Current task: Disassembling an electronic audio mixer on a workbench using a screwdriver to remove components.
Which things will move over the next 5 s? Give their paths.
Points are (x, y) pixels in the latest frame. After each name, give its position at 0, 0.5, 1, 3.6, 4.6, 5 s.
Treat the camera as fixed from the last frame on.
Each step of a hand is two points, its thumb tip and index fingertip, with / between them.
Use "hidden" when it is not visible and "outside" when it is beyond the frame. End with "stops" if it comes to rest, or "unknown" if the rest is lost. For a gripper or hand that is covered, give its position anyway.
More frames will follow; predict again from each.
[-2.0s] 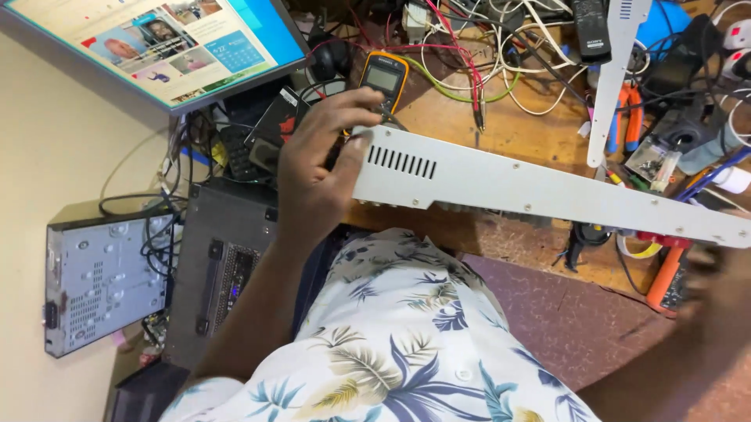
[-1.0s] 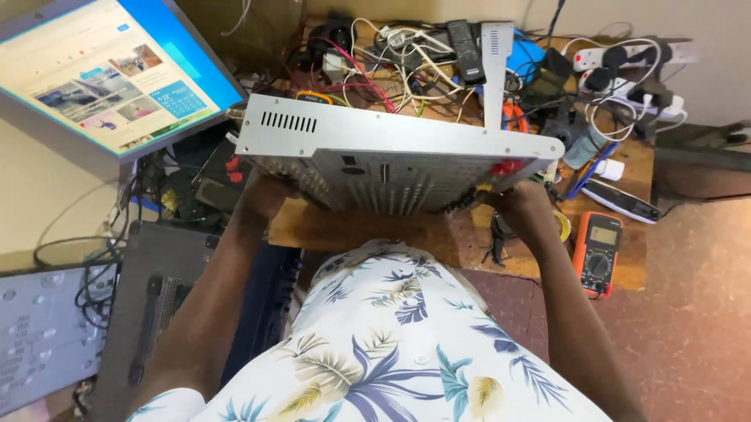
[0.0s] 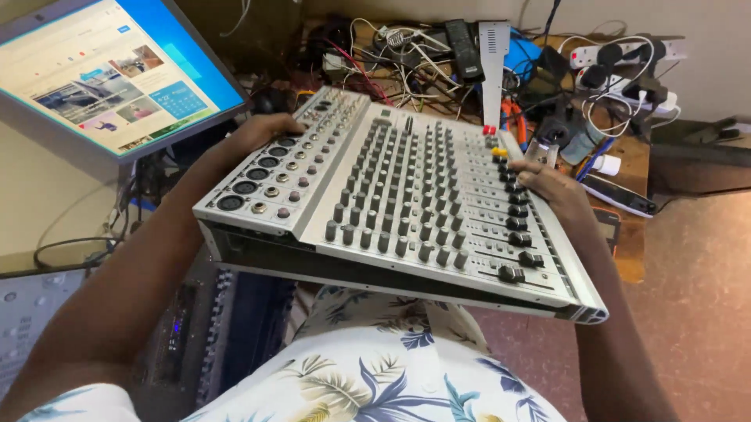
silver audio mixer: (399, 205) (402, 179) (406, 155) (401, 120) (434, 124) (429, 122)
tapered silver vented side panel: (493, 73) (493, 73) (493, 73) (434, 151) (414, 161) (413, 159)
yellow-handled screwdriver: (504, 235) (514, 259) (537, 267) hidden (612, 177) (614, 179)
left hand: (300, 124)/(306, 137) (296, 153)/(300, 168) (280, 123)/(285, 146) (311, 135)/(289, 64) (349, 143)/(338, 75) (348, 140)/(333, 74)
right hand: (521, 172)/(518, 156) (499, 180)/(488, 187) (525, 200)/(517, 204) unknown

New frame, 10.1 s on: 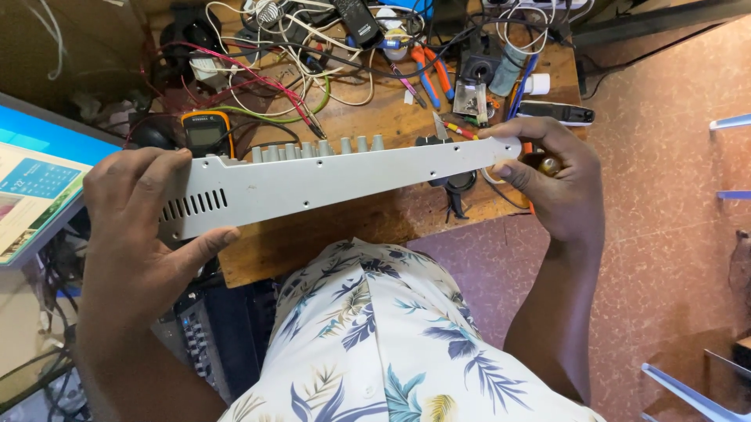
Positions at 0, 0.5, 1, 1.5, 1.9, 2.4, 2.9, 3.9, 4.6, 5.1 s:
silver audio mixer: (329, 168) (282, 171) (315, 168) (313, 168) (311, 167) (312, 167) (321, 163) (314, 164) stops
tapered silver vented side panel: (329, 179) (276, 185) (316, 183) (315, 182) (313, 182) (314, 182) (322, 176) (316, 178) (318, 180) (316, 186)
yellow-handled screwdriver: (548, 166) (550, 165) (536, 154) hidden hidden hidden (511, 174) (483, 121) hidden hidden
left hand: (238, 234)/(189, 161) (397, 211)/(400, 166) (448, 174)/(453, 162) (448, 173)/(451, 163) (448, 174)/(453, 161) (448, 176)/(454, 163) (453, 172)/(458, 161) (444, 176)/(454, 163) (452, 178)/(456, 164) (442, 180)/(454, 168)
right hand: (492, 163)/(497, 132) (495, 162)/(500, 130) (528, 144)/(528, 128) (456, 166)/(462, 174) (454, 174)/(457, 174) (446, 173)/(453, 174) (534, 143)/(522, 150) (481, 137)/(488, 124) (490, 157)/(484, 148) (459, 164)/(467, 164)

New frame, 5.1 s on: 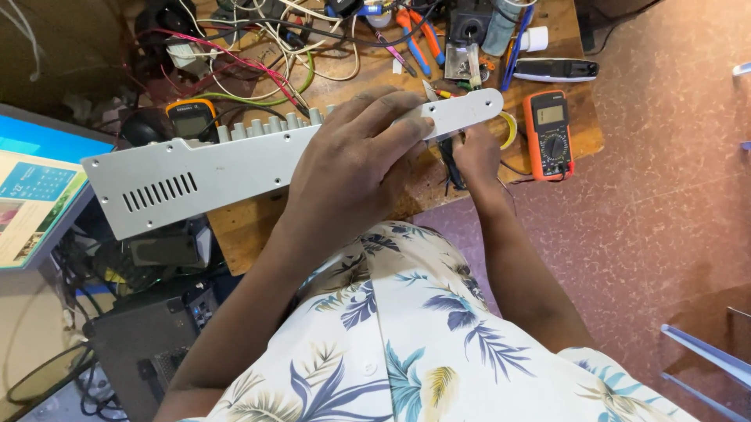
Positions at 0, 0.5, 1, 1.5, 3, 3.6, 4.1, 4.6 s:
yellow-handled screwdriver: hidden hidden hidden (572, 108) (557, 142) (565, 219) (647, 185) (683, 66)
left hand: (418, 141)/(429, 126) (419, 136)/(429, 121) (428, 143)/(429, 126) (421, 143)/(430, 128) (421, 141)/(428, 133) (476, 120)/(492, 89) (466, 105)/(486, 101) (472, 104)/(480, 113)
right hand: (455, 131)/(463, 130) (462, 140)/(464, 138) (462, 134)/(468, 134) (523, 92)/(517, 89) (496, 109)/(494, 100) (681, 90)/(644, 94) (717, 116)/(661, 119) outside

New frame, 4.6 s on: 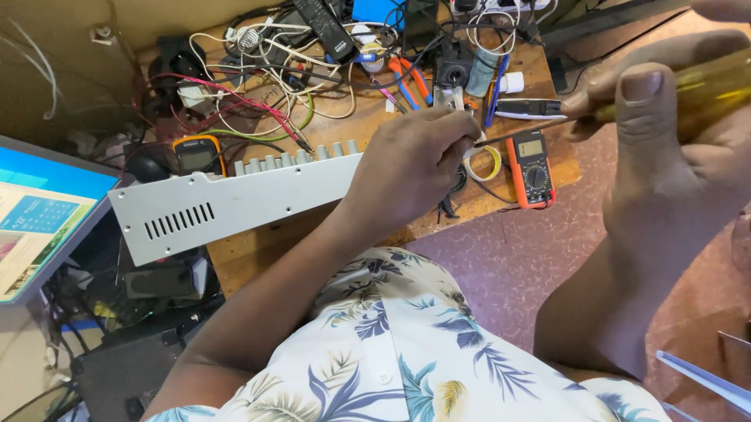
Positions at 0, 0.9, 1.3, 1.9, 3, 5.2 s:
yellow-handled screwdriver: (622, 109) (578, 93) hidden hidden (555, 101) (576, 93)
left hand: (461, 139)/(467, 146) (466, 139)/(470, 143) (468, 146)/(473, 142) (471, 151)/(478, 135) (473, 157)/(476, 133) (465, 158)/(472, 138)
right hand: (652, 59)/(657, 48) (560, 107)/(588, 64) unknown

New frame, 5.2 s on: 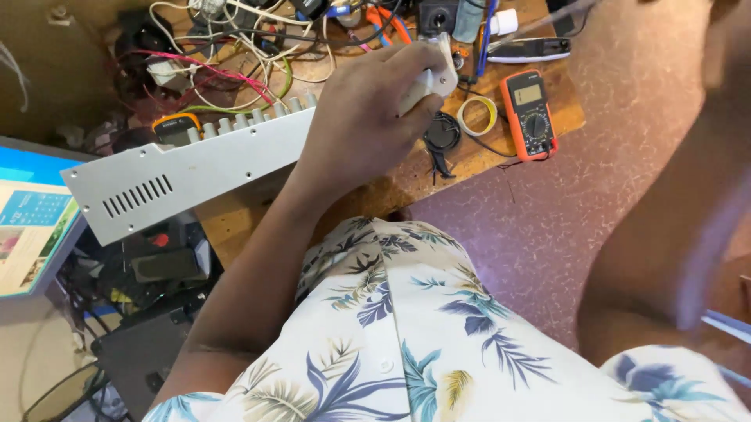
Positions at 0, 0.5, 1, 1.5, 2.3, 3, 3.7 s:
right hand: outside (440, 123)/(449, 133) (434, 121)/(435, 129) (424, 116)/(428, 123) (446, 128)/(449, 135) (446, 133)/(449, 141) (440, 120)/(443, 128)

